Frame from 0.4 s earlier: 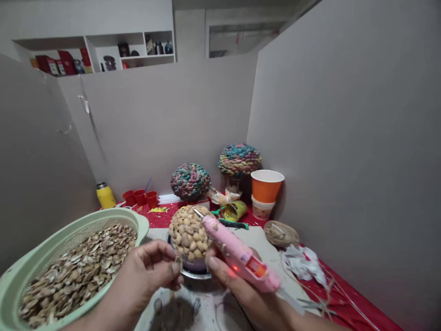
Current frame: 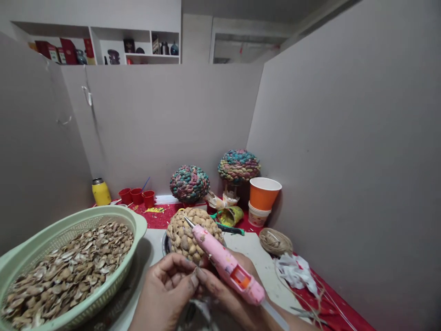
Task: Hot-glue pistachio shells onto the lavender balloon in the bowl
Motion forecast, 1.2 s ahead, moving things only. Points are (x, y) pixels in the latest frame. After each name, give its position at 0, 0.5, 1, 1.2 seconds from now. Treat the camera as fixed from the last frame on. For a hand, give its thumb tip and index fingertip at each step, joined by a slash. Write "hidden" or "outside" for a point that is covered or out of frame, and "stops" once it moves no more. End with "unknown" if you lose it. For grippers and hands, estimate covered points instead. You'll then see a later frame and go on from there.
pink hot glue gun: (225, 262) (251, 293) (258, 318) (257, 315)
pistachio shell: (196, 271) (211, 299) (225, 328) (224, 328)
left hand: (203, 272)/(193, 273) (210, 302)/(203, 296) (221, 330)/(216, 317) outside/(218, 319)
right hand: (199, 269)/(205, 277) (209, 291)/(221, 301) (219, 313)/(229, 328) (220, 320)/(232, 329)

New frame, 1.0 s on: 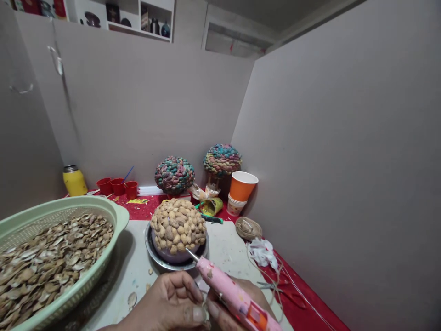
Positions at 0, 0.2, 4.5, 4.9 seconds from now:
pistachio shell: (205, 312) (205, 311) (171, 223) (174, 230)
left hand: (202, 314)/(197, 302) (204, 315)/(199, 303) (167, 227)/(170, 225) (171, 230)/(172, 228)

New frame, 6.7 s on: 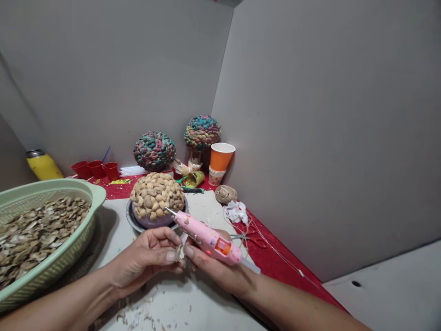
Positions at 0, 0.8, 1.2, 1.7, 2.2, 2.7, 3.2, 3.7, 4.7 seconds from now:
pink hot glue gun: (207, 238) (200, 247) (206, 232) (204, 236) (207, 233) (207, 234) (210, 238) (214, 235) (206, 240)
left hand: (179, 256)/(180, 245) (186, 259)/(179, 248) (184, 256)/(181, 246) (182, 254)/(177, 243) (183, 253)/(180, 245) (181, 250)/(178, 242) (184, 262)/(181, 250) (179, 252)/(176, 243) (183, 259)/(188, 240)
right hand: (183, 246)/(187, 255) (185, 253)/(193, 259) (185, 245)/(193, 260) (183, 247)/(193, 258) (182, 248)/(188, 256) (183, 249)/(191, 261) (187, 255)/(194, 270) (191, 245)/(198, 259) (185, 254)/(182, 250)

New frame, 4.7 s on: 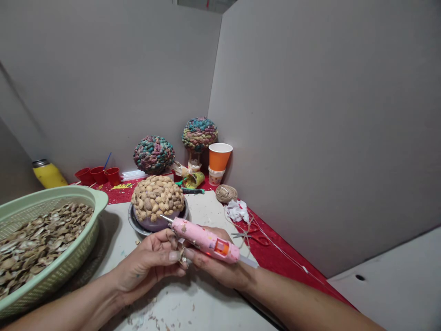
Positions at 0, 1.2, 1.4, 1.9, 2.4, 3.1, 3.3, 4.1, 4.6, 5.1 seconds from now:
pink hot glue gun: (205, 240) (214, 232) (211, 231) (210, 240) (208, 246) (203, 247) (202, 246) stops
pistachio shell: (183, 255) (180, 249) (176, 240) (167, 223) (163, 221) (162, 218) stops
left hand: (183, 259)/(188, 241) (180, 253)/(168, 246) (175, 244)/(163, 239) (166, 226)/(158, 223) (164, 222)/(155, 218) (162, 220)/(151, 218) stops
right hand: (185, 253)/(183, 250) (194, 241)/(201, 248) (192, 239)/(194, 242) (191, 244)/(206, 252) (191, 256)/(204, 257) (188, 253)/(200, 255) (187, 253)/(201, 254) (188, 249)/(201, 253) stops

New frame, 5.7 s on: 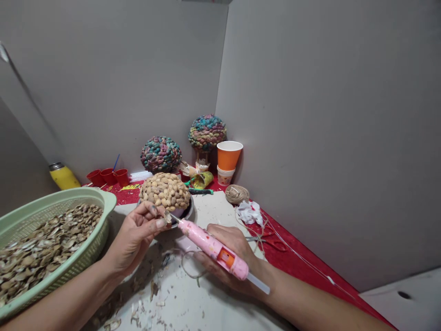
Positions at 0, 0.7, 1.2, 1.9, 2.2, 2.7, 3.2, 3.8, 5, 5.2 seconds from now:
pink hot glue gun: (212, 248) (211, 248) (211, 249) (211, 251) (210, 252) (209, 253) (209, 252) (208, 250) (221, 219) (215, 207)
pistachio shell: (168, 218) (167, 217) (166, 215) (170, 219) (170, 218) (168, 216) (166, 214) (165, 213) (178, 240) (190, 274)
left hand: (166, 221)/(155, 218) (166, 220)/(157, 209) (165, 218)/(154, 209) (168, 221)/(158, 214) (168, 221)/(158, 213) (167, 220)/(156, 213) (164, 217)/(155, 208) (164, 216)/(155, 209) (176, 244)/(164, 233) (192, 282)/(180, 266)
right hand: (195, 251)/(210, 258) (194, 252)/(208, 258) (194, 253)/(207, 257) (195, 255)/(208, 260) (194, 256)/(208, 261) (194, 256)/(209, 262) (194, 256)/(210, 261) (192, 253)/(209, 260) (207, 219)/(218, 231) (206, 212)/(217, 218)

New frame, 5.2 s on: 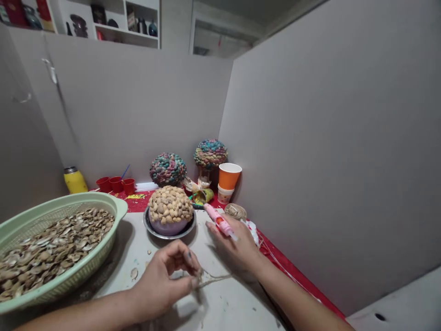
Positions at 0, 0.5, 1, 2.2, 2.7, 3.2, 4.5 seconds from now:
pink hot glue gun: (218, 221) (208, 242) (213, 246) stops
pistachio shell: (198, 277) (199, 285) (197, 284) (167, 217) (168, 213) (169, 213) hidden
left hand: (199, 284)/(189, 269) (192, 297)/(194, 282) (190, 295)/(190, 279) (164, 219)/(164, 216) (165, 216)/(166, 215) (166, 217)/(167, 217) (161, 208)/(159, 197)
right hand: (211, 225)/(219, 232) (217, 243)/(216, 235) (172, 209)/(172, 178) (180, 228)/(183, 184) (179, 231)/(182, 187) (181, 231)/(184, 187) (185, 208)/(179, 200)

